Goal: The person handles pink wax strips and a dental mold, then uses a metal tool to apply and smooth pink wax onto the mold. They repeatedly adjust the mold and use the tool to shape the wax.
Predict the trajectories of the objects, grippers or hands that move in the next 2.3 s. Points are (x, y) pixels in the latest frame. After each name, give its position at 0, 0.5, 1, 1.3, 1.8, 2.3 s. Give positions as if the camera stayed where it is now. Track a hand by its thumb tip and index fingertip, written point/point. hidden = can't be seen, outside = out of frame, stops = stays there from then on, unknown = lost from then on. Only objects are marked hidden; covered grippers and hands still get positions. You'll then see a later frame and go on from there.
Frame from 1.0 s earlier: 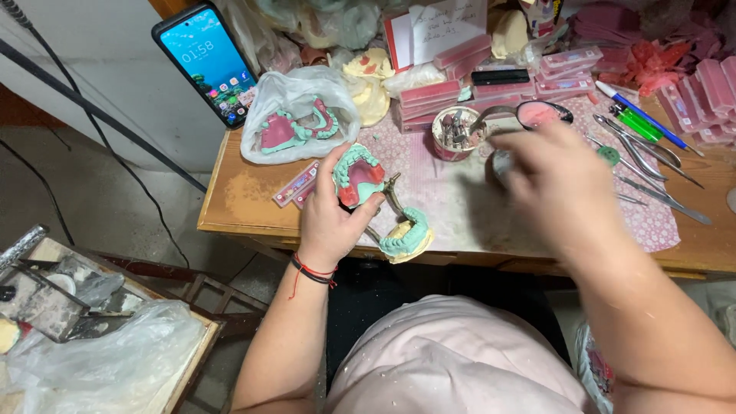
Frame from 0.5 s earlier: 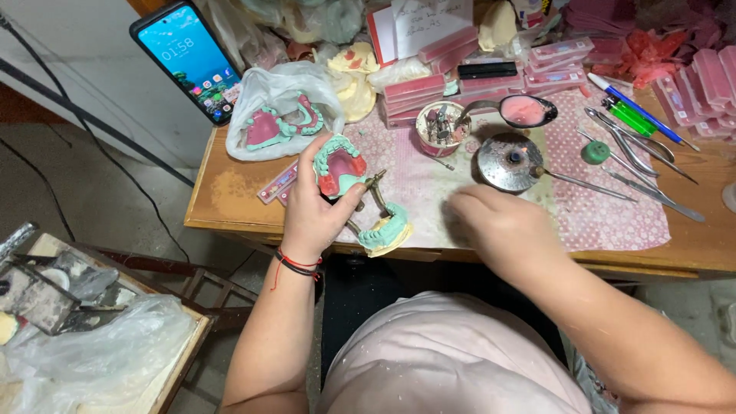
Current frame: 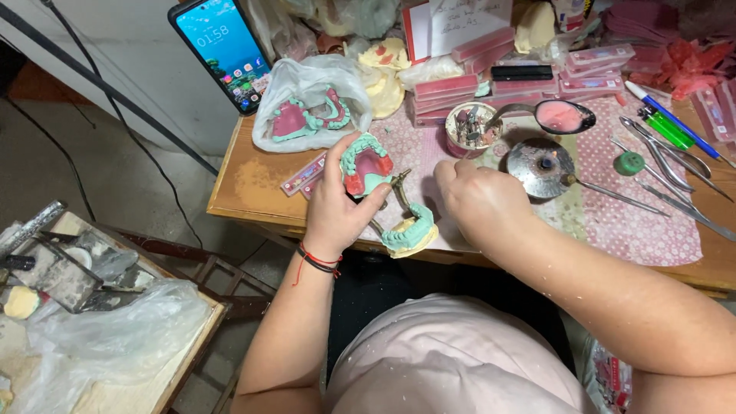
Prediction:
green dental mold with pink wax on metal articulator: (386, 193) (387, 193) (397, 176) (394, 167) (423, 183) (423, 183)
left hand: (387, 189)/(353, 133) (386, 192)/(354, 139) (403, 172)/(374, 116) (405, 166)/(370, 109) (394, 215)/(415, 190) (559, 353)/(536, 228)
right hand: (458, 181)/(456, 185) (531, 124)/(510, 106) (664, 209)/(654, 199) (660, 208)/(644, 207) (686, 252)/(710, 200) outside

